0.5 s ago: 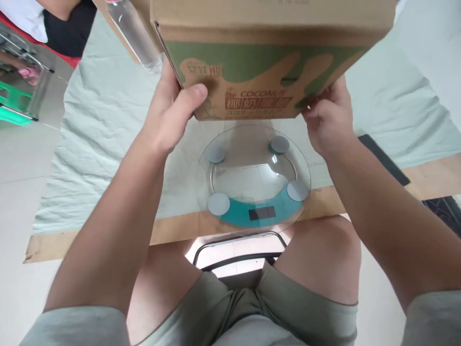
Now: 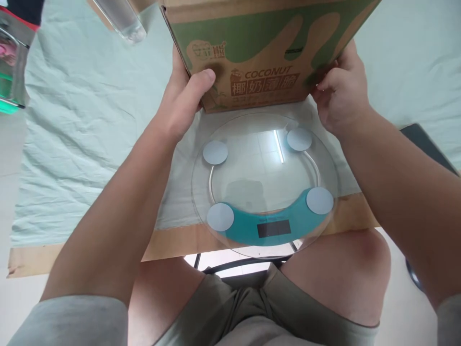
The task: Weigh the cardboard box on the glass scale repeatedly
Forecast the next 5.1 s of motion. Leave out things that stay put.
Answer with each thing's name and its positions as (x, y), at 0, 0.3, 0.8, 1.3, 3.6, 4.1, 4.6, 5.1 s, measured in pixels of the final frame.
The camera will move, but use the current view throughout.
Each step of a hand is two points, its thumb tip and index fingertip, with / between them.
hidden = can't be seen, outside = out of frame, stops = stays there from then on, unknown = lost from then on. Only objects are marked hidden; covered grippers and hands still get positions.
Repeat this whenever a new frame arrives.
brown and green cardboard box: (261, 43) (276, 22) (276, 22) (276, 22) outside (313, 155) (305, 148) (305, 148)
left hand: (217, 76)/(205, 45) (171, 81)/(173, 83) (174, 230)/(150, 248) (194, 226)/(175, 248) unknown
right hand: (312, 93)/(311, 49) (354, 88)/(352, 74) (339, 215)/(343, 225) (334, 208)/(336, 218) (394, 164)/(439, 99) (346, 223)/(356, 192) (388, 190)/(382, 191) (358, 182)/(367, 182)

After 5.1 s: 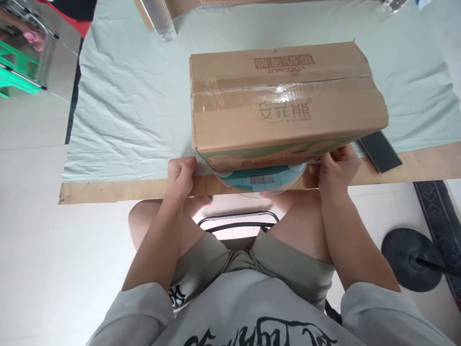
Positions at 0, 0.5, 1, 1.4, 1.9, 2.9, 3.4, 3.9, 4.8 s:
brown and green cardboard box: (281, 108) (281, 108) (281, 108) (281, 108) (276, 114) (261, 29) stops
left hand: (194, 160)/(182, 176) (200, 155)/(184, 175) (195, 155)/(185, 173) (188, 152)/(192, 153) (215, 173)/(223, 139) (204, 64)/(204, 55) (193, 159)/(182, 164) (201, 168)/(188, 171) (193, 162)/(176, 164)
right hand: (319, 147)/(327, 149) (318, 146)/(329, 148) (318, 146)/(327, 143) (319, 156)/(327, 145) (309, 167)/(320, 130) (297, 80)/(312, 53) (313, 144)/(320, 167) (305, 143)/(309, 161) (330, 141)/(336, 144)

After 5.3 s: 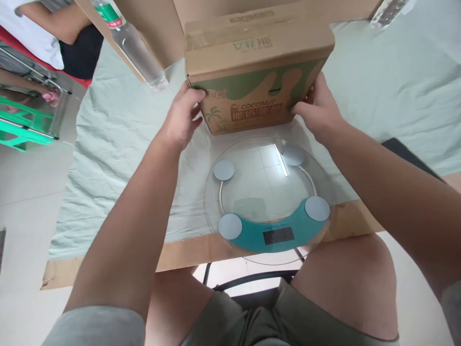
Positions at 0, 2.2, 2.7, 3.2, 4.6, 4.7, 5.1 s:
brown and green cardboard box: (256, 71) (294, 169) (294, 169) (294, 169) (254, 72) (255, 76) (259, 81)
left hand: (205, 97)/(202, 93) (208, 219)/(200, 230) unknown
right hand: (286, 110)/(297, 73) (349, 186)/(336, 195) (346, 186)/(339, 198) (406, 191)/(365, 192) (288, 105)/(293, 76) (292, 111)/(296, 83) (334, 183)/(337, 176)

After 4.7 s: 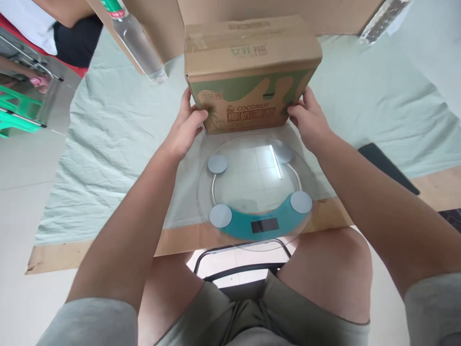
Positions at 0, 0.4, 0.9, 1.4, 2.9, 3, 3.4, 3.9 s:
brown and green cardboard box: (250, 76) (252, 80) (252, 80) (252, 80) (248, 90) (249, 91) (300, 114) (286, 182)
left hand: (205, 117)/(196, 95) (181, 195)/(168, 208) (197, 201)/(177, 213) (194, 206)/(178, 214) (212, 115)/(200, 74) (212, 118)/(202, 71) (190, 223)/(205, 122) (208, 292)/(209, 186)
right hand: (284, 111)/(289, 85) (318, 179)/(321, 173) (322, 176)/(323, 170) (319, 177)/(321, 170) unknown

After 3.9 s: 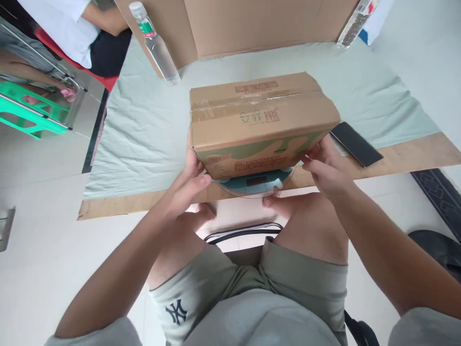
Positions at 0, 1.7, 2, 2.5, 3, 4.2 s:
brown and green cardboard box: (259, 127) (264, 126) (264, 126) (260, 127) (245, 58) (244, 75)
left hand: (211, 180)/(212, 133) (206, 168)/(196, 176) (206, 165)/(196, 177) (215, 180)/(219, 163) (218, 105)/(218, 93) (203, 177)/(192, 177)
right hand: (298, 164)/(300, 133) (305, 148)/(309, 155) (306, 148)/(304, 155) (295, 163)/(294, 149) (274, 106)/(276, 89) (304, 155)/(302, 159)

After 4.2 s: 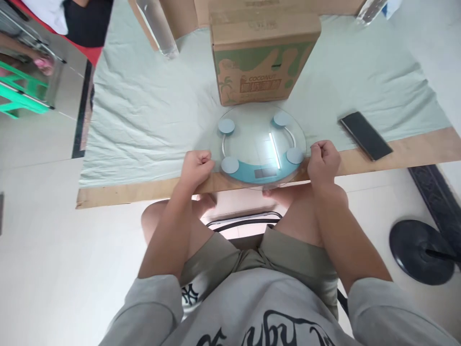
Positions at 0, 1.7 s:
right hand: (313, 148)/(310, 152) (283, 85)/(292, 62)

